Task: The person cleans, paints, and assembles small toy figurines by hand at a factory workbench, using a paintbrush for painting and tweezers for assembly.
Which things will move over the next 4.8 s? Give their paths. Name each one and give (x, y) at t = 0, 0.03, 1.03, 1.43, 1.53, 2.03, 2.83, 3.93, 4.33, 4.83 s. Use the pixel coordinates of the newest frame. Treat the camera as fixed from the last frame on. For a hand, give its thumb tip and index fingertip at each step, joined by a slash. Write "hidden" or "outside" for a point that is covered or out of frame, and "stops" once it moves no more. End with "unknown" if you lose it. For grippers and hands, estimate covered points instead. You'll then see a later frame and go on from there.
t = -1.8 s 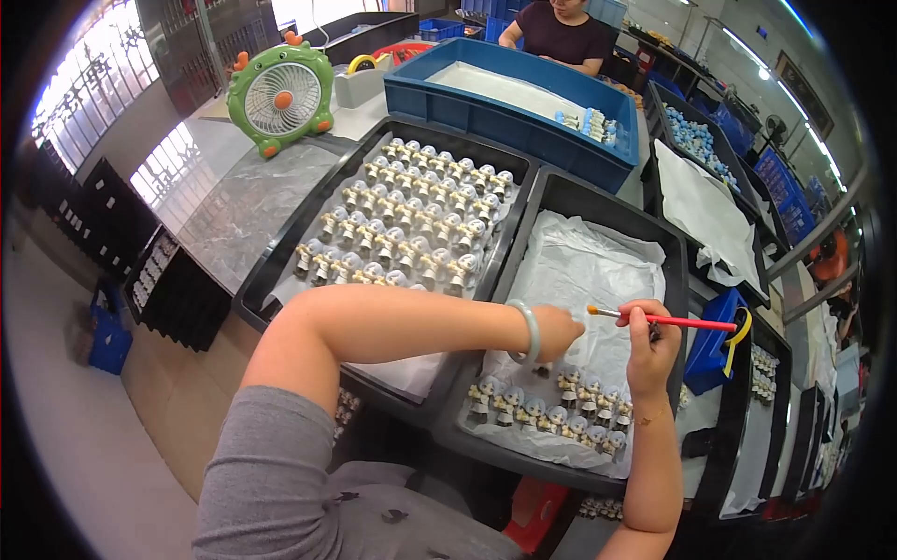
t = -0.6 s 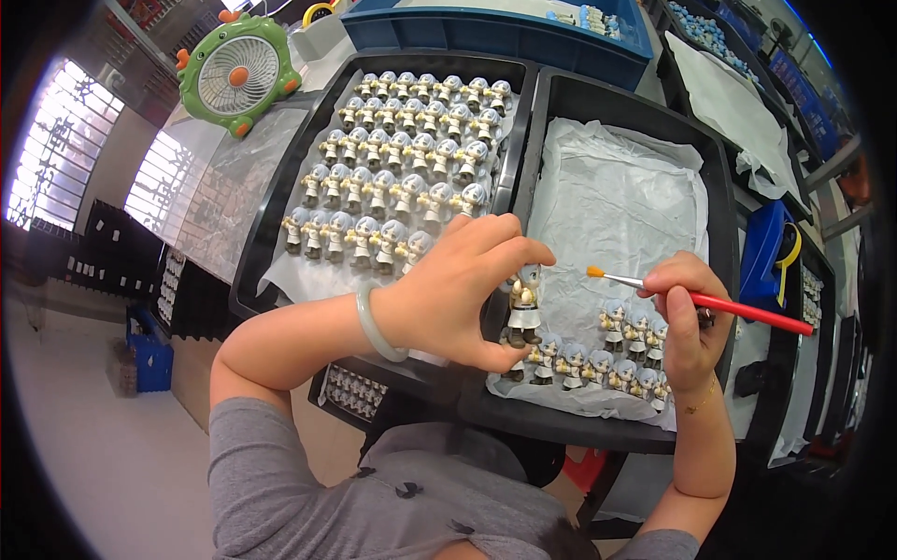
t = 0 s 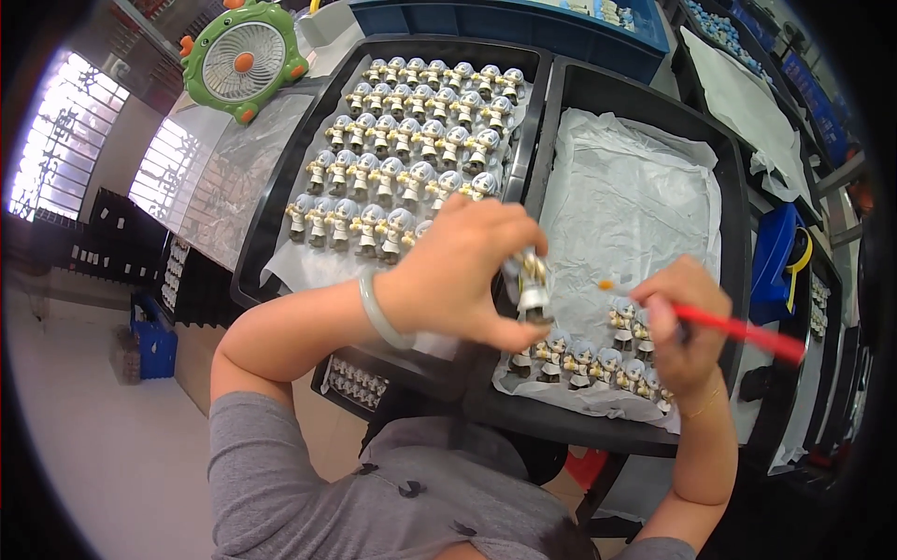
red-handled paintbrush: (704, 318) (720, 295) (751, 248) (744, 235) (750, 240) (736, 269) (716, 296) (616, 250) stops
black craft knife: (683, 332) (704, 314) (748, 265) (743, 256) (752, 261) (736, 285) (717, 317) (671, 264) (708, 294) (757, 315)
white-robed figurine with pale blue hair: (531, 286) (527, 264) (459, 248) stops
white-robed figurine with pale blue hair: (621, 323) (621, 323) (621, 323) (625, 287) (606, 270) (568, 278) (550, 299) (555, 272) (578, 293) (574, 291)
left hand: (521, 324)/(542, 247) (519, 308)/(537, 229) (591, 313)/(613, 289) (629, 286)/(632, 262) (618, 266)/(623, 237) (544, 343)/(602, 226) (548, 344)/(573, 262) (563, 331)/(584, 251) (559, 355)/(594, 254) (566, 349)/(589, 259)
right hand: (661, 305)/(646, 300) (679, 289)/(665, 286) (725, 234)/(707, 234) (724, 227)/(705, 226) (730, 232)/(711, 230) (714, 253)/(695, 252) (680, 301)/(658, 301) (674, 270)/(675, 263) (716, 248)/(694, 219) (723, 295)/(689, 260)

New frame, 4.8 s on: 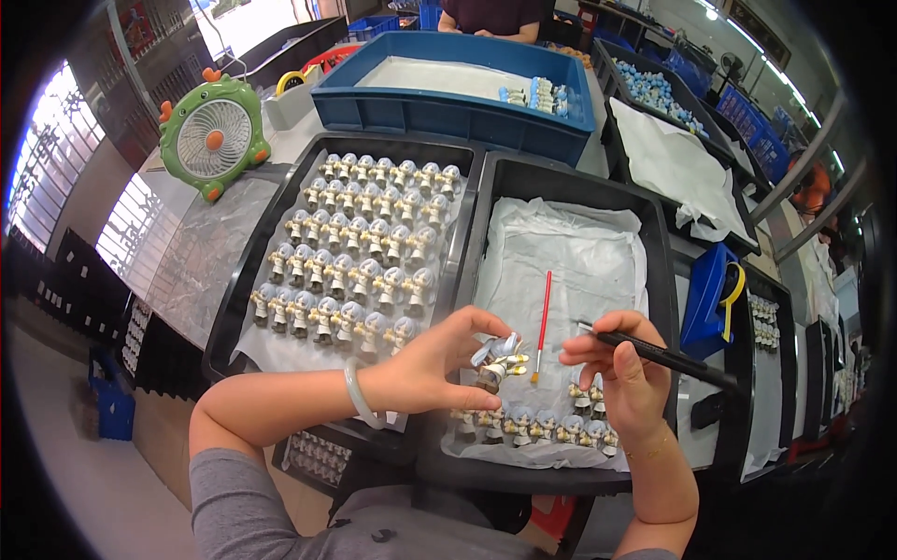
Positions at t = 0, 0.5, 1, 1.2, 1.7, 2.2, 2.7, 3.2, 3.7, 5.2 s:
black craft knife: (662, 356) (631, 373) (612, 359) (590, 357) (580, 388) (569, 391) (569, 398) (586, 386) (578, 397) (577, 394)
right hand: (623, 347)/(595, 324) (566, 371)/(567, 354) (554, 367)/(562, 351) (543, 364)/(554, 351) (522, 398)/(535, 374) (518, 399)/(530, 376) (517, 400)/(529, 379) (520, 392)/(538, 378) (512, 395)/(529, 381) (514, 391)/(527, 381)

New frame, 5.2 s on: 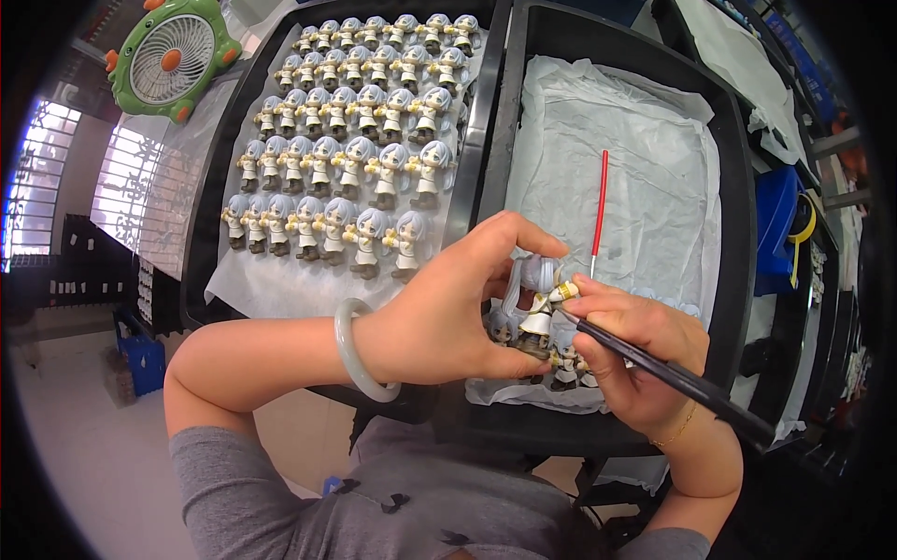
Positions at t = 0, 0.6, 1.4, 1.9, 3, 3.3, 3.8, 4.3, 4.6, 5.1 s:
red-handled paintbrush: (600, 218) (600, 218) (598, 223) (721, 208) (579, 211) stops
black craft knife: (670, 375) (674, 364) (632, 213) (632, 213) (700, 183) (724, 332) (683, 333) (670, 359) (659, 374) (658, 385)
white-robed figurine with pale blue hair: (541, 302) (539, 303) (539, 283) (542, 288) (544, 286) (544, 290) (544, 295) (545, 297) (541, 304) (539, 308)
right hand: (571, 344)/(592, 331) (569, 338)/(593, 326) (596, 244)/(611, 238) (667, 234)/(662, 226) (667, 208)/(669, 204) (664, 338)/(666, 305) (605, 339)/(620, 308) (575, 358)/(608, 324) (568, 367)/(593, 331) (563, 369)/(593, 336)

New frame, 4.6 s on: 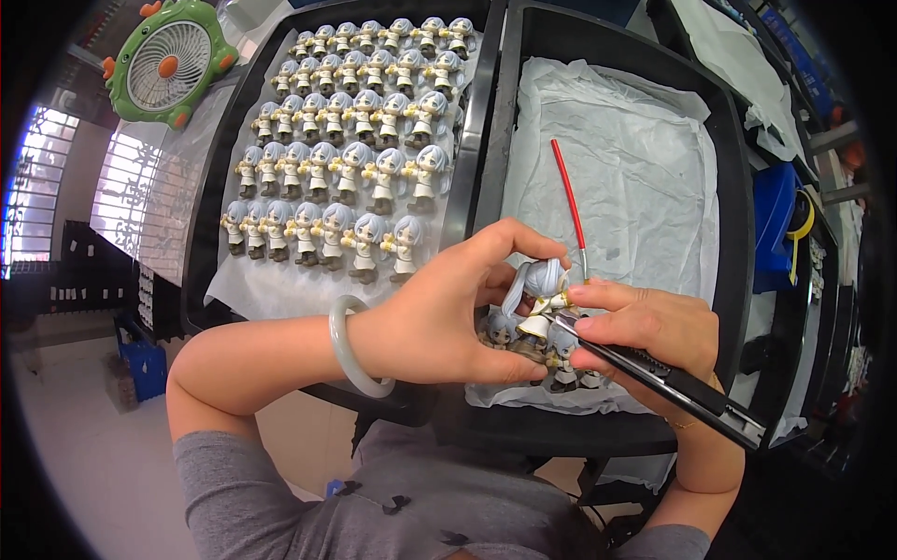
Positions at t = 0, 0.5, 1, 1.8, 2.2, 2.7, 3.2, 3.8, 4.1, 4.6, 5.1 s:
red-handled paintbrush: (573, 211) (573, 211) (573, 211) (573, 211) (573, 211) (575, 236) (688, 324) (565, 232) stops
black craft knife: (656, 375) (655, 386) (656, 386) (659, 382) (715, 236) (610, 222) (610, 222) (610, 222) (645, 190) (684, 351) (671, 353)
white-robed figurine with pale blue hair: (538, 307) (537, 311) (536, 312) (536, 311) (536, 294) (538, 291) (540, 294) (537, 286) (538, 283) (539, 282) (537, 290)
left hand: (530, 380)/(555, 260) (524, 386)/(559, 265) (524, 387)/(558, 266) (525, 388)/(557, 268) (528, 371)/(552, 258) (536, 359)/(552, 247) (530, 363)/(543, 257) (532, 359)/(556, 239) stops
right hand: (565, 370)/(590, 333) (560, 371)/(590, 338) (560, 366)/(592, 337) (563, 366)/(590, 337) (638, 247)/(643, 256) (581, 255)/(602, 243) (593, 327)/(580, 317) (611, 233)/(631, 227) (635, 218)/(639, 218) (600, 352)/(611, 314) (574, 360)/(599, 310)

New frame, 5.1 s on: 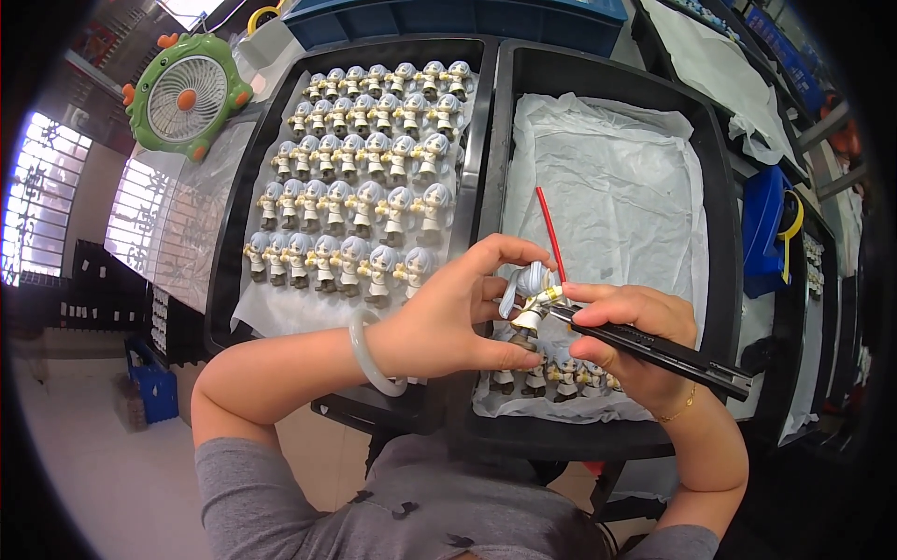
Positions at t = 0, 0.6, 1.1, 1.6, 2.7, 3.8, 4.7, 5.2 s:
red-handled paintbrush: (556, 252) (556, 252) (556, 252) (556, 252) (676, 297) (706, 203) (812, 356) (650, 211)
black craft knife: (649, 349) (646, 350) (644, 355) (643, 360) (675, 314) (693, 196) (795, 374) (652, 229)
white-robed figurine with pale blue hair: (530, 305) (530, 311) (530, 312) hidden (534, 298) (187, 302) (258, 295) (249, 308)
right hand: (563, 362)/(584, 318) (559, 360)/(578, 324) (558, 364)/(581, 327) (556, 358)/(581, 326) (607, 312)/(598, 303) (671, 195)/(664, 198) (780, 301)/(755, 309) (640, 247)/(648, 252)

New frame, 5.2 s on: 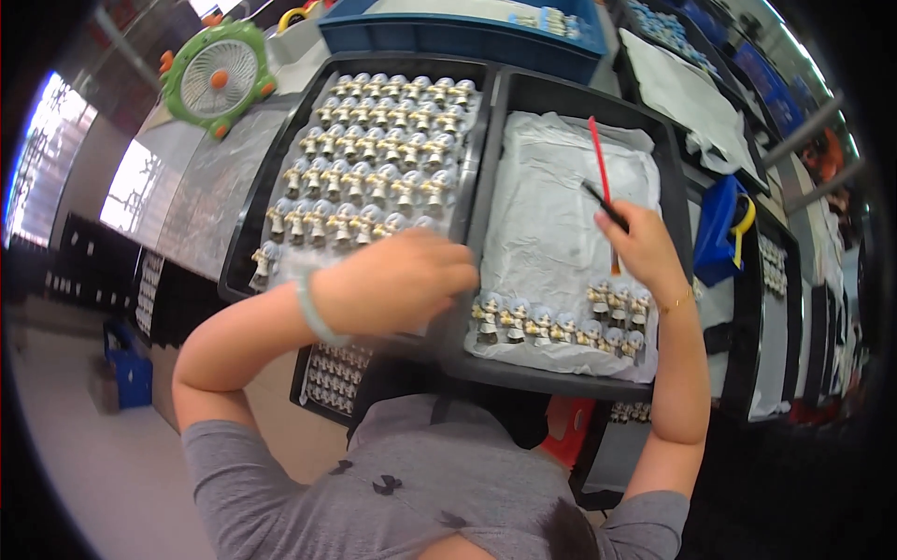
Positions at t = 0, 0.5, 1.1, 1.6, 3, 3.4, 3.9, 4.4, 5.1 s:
red-handled paintbrush: (605, 192) (651, 168) (621, 195) (648, 198) (620, 298) (625, 280) (684, 264) (682, 265) (727, 209)
black craft knife: (608, 207) (650, 190) (608, 212) (632, 209) (617, 333) (606, 305) (687, 289) (674, 287) (735, 222)
white-robed figurine with pale blue hair: (600, 298) (600, 298) (518, 230) (495, 210) (512, 259) (513, 254) (282, 197) (286, 260) hidden
left hand: (446, 301)/(469, 283) (600, 301)/(598, 280) (517, 240)/(544, 206) (502, 265)/(520, 187) (511, 293)/(511, 229) (508, 291)/(528, 224) (295, 227)/(302, 170) (284, 289)/(301, 248) (396, 281)/(417, 246)
right hand: (600, 223)/(608, 231) (637, 196)/(639, 206) (594, 217)/(604, 227) (603, 210)/(609, 219) (589, 273)/(582, 268) (589, 263)/(578, 256) (643, 258)/(636, 253) (636, 256)/(628, 251) (702, 193)/(686, 185)

